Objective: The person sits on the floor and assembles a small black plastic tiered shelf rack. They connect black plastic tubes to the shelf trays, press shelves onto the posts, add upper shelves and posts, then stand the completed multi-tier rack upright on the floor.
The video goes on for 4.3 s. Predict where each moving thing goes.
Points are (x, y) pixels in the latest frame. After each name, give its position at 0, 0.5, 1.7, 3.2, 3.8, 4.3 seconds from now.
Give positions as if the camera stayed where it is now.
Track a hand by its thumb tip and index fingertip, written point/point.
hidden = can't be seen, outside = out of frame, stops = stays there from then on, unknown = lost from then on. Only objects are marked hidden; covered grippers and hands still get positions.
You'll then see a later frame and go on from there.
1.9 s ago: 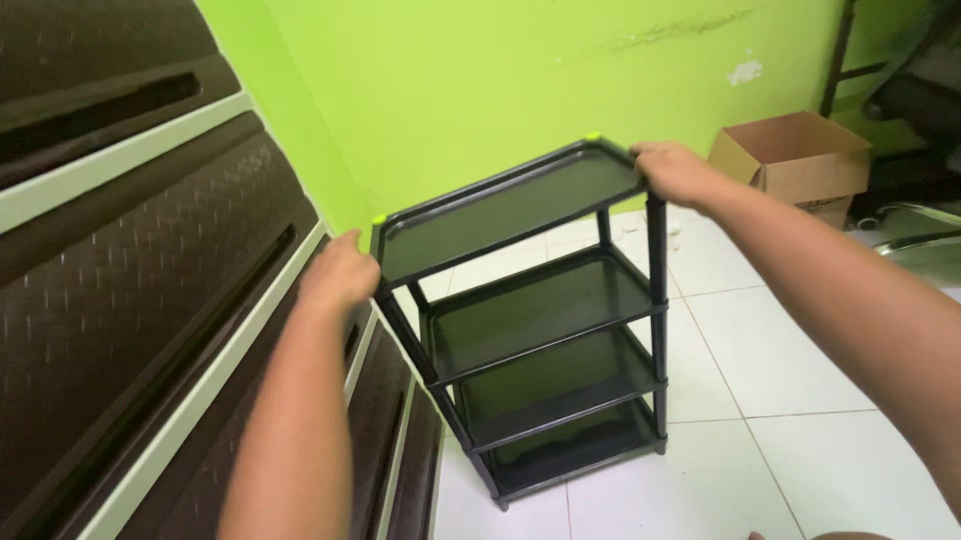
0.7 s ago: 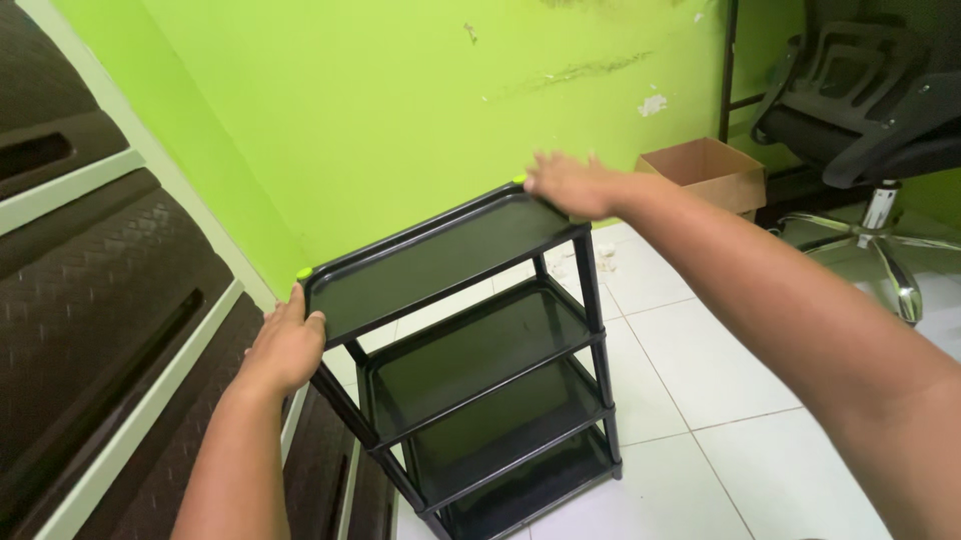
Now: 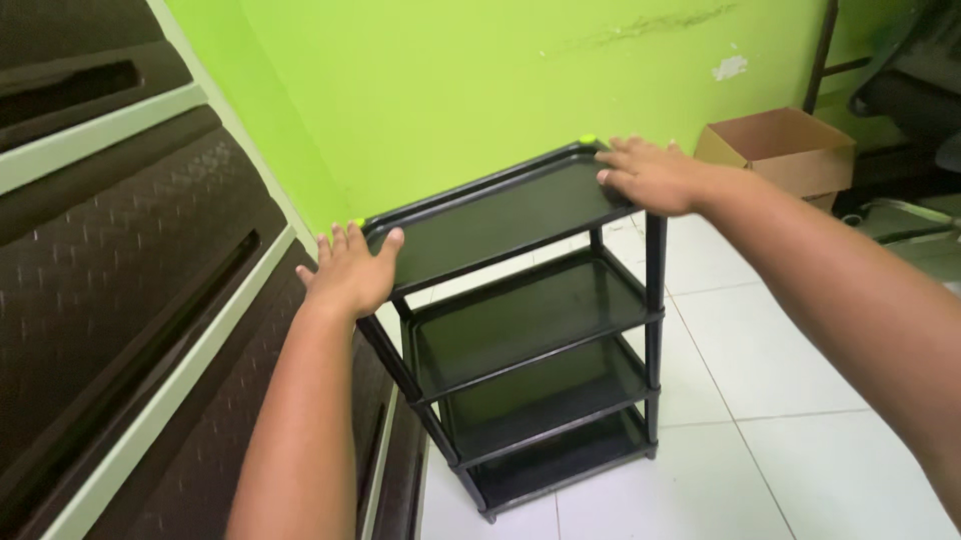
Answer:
left hand: (398, 233)/(348, 221) (396, 232)/(346, 219) (395, 240)/(350, 222) (387, 226)/(349, 218) (376, 207)/(360, 212) (373, 216)/(380, 208)
right hand: (605, 178)/(600, 156) (601, 181)/(597, 158) (565, 160)/(556, 139) (572, 173)/(578, 142) (572, 170)/(577, 143) (479, 178)/(480, 142)

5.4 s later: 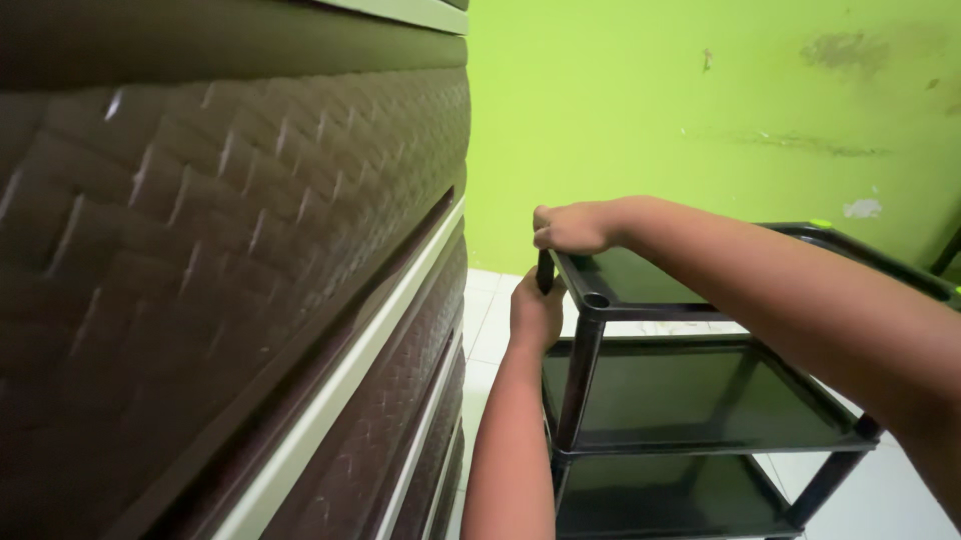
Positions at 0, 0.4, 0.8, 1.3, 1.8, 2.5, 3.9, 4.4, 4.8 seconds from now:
black plastic tiered shelf rack: (691, 397) (690, 398) (689, 397) (714, 391) (718, 400) (699, 391) (676, 393) (685, 385) (669, 382)
left hand: (562, 279)/(556, 282) (561, 273)/(553, 285) (533, 300)/(517, 280) (597, 321)/(586, 300) (586, 333)/(580, 311) (565, 346)/(560, 344) (884, 326)/(866, 324) (894, 324)/(873, 330) (901, 329)/(881, 335)
right hand: (540, 243)/(547, 239) (541, 234)/(552, 238) (527, 234)/(539, 232) (524, 268)/(521, 234) (520, 308)/(511, 264) (507, 309)/(507, 275) (846, 284)/(815, 260) (835, 254)/(815, 215) (782, 257)/(777, 228)

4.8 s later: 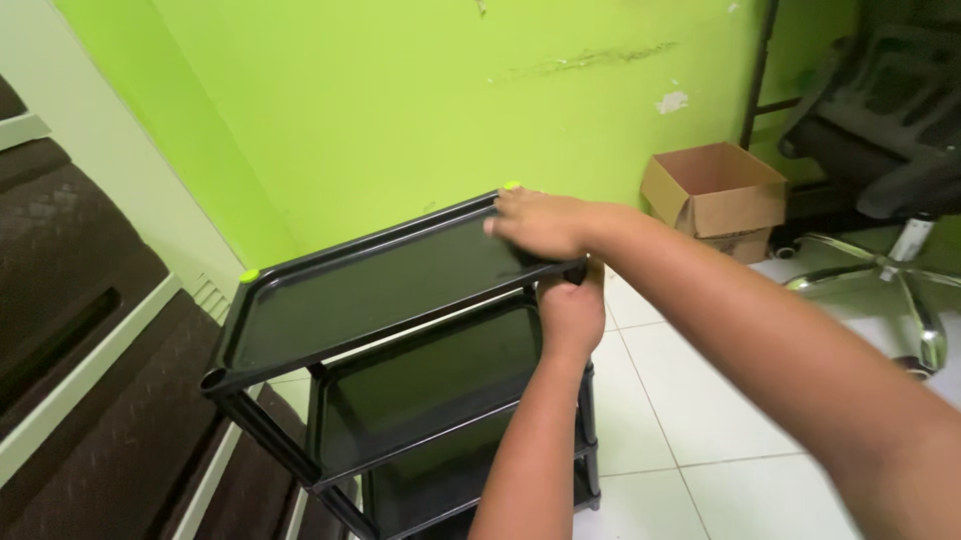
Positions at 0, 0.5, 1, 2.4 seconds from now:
left hand: (601, 259)/(597, 266) (470, 320)/(463, 324) (308, 289)/(262, 266) (336, 329)/(310, 281)
right hand: (488, 227)/(499, 192) (481, 213)/(498, 187) (479, 240)/(501, 199) (505, 275)/(510, 217)

